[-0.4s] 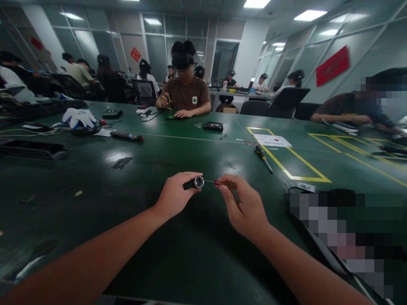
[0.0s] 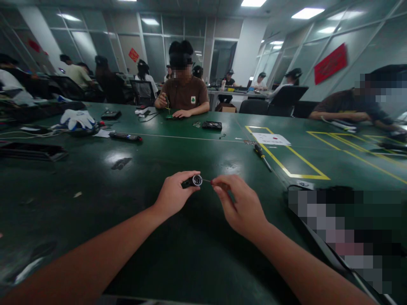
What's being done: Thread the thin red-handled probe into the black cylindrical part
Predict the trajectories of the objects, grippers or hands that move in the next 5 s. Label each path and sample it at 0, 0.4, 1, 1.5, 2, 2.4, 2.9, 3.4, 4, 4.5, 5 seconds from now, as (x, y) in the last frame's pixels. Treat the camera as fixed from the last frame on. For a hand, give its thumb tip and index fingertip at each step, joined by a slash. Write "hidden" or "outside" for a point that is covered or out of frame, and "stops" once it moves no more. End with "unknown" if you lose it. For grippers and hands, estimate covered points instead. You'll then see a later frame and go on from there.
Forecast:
thin red-handled probe: (213, 182) (213, 182) (217, 179) (219, 177) (219, 178) (218, 179) (218, 178) (209, 181) (218, 179) (222, 176) (218, 179)
right hand: (217, 187)/(213, 183) (218, 185)/(212, 182) (220, 180)/(215, 178) (225, 171)/(221, 173) (225, 175)/(221, 175) (223, 178)/(219, 177) (222, 176)/(217, 175) (215, 186)/(209, 181) (223, 173)/(219, 175) (228, 173)/(224, 173) (224, 177)/(220, 175)

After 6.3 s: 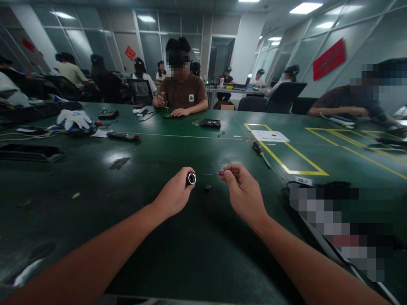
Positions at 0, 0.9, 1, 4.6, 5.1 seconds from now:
left hand: (192, 184)/(196, 174) (213, 187)/(207, 184) (212, 186)/(207, 184) unknown

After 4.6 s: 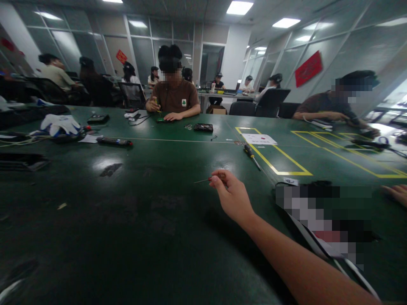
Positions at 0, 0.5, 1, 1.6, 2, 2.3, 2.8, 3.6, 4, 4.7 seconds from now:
thin red-handled probe: (211, 179) (210, 178) (210, 175) (221, 185) (211, 183) (209, 184) stops
black cylindrical part with silver rim: hidden hidden (65, 151) (192, 188) (188, 186) stops
right hand: (214, 177)/(211, 175) (213, 176)/(211, 175) (212, 177)/(210, 173) (223, 174)/(222, 180) (214, 185)/(211, 178) (213, 188)/(209, 182) stops

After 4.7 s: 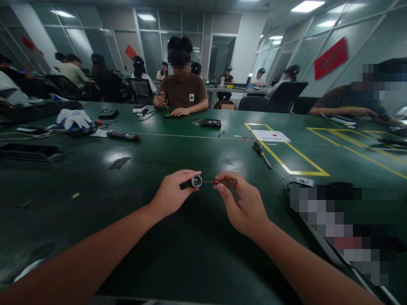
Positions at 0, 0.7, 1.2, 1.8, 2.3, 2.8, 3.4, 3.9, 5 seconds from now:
thin red-handled probe: (216, 182) (217, 180) (217, 183) (223, 174) (215, 179) (217, 178) (222, 175) (215, 179) (223, 175)
right hand: (219, 185)/(215, 179) (219, 183)/(216, 178) (221, 180)/(219, 177) (234, 166)/(226, 169) (221, 178)/(215, 176) (223, 174)/(220, 175) (232, 168)/(225, 170) (220, 181)/(216, 177) (233, 168)/(226, 170)

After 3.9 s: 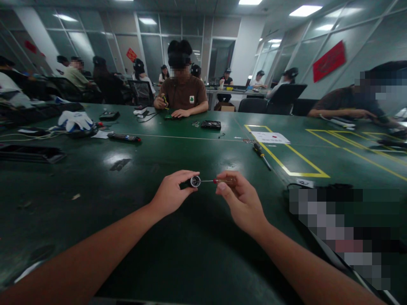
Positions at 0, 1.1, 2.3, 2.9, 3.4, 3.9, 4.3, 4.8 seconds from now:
thin red-handled probe: (216, 180) (223, 177) (218, 178) (221, 176) (217, 181) (218, 179) stops
right hand: (220, 182)/(216, 178) (233, 169)/(226, 171) (223, 173)/(220, 173) (230, 169)/(225, 171) (221, 179)/(217, 178) (224, 174)/(224, 176) (232, 165)/(227, 172) (230, 170)/(225, 170)

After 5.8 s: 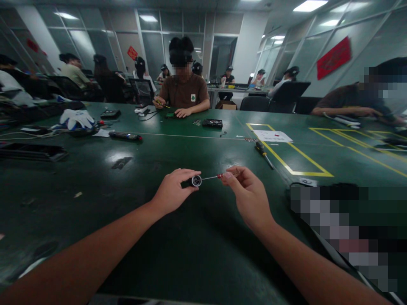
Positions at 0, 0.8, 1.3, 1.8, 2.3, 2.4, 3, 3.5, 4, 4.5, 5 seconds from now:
right hand: (224, 173)/(225, 171) (229, 168)/(225, 169) (226, 172)/(223, 171) (225, 174)/(224, 175) (231, 167)/(226, 171) (233, 167)/(228, 170) (219, 183)/(216, 177) (220, 175)/(220, 177) (230, 167)/(224, 172) (223, 174)/(220, 174) (222, 177)/(219, 177)

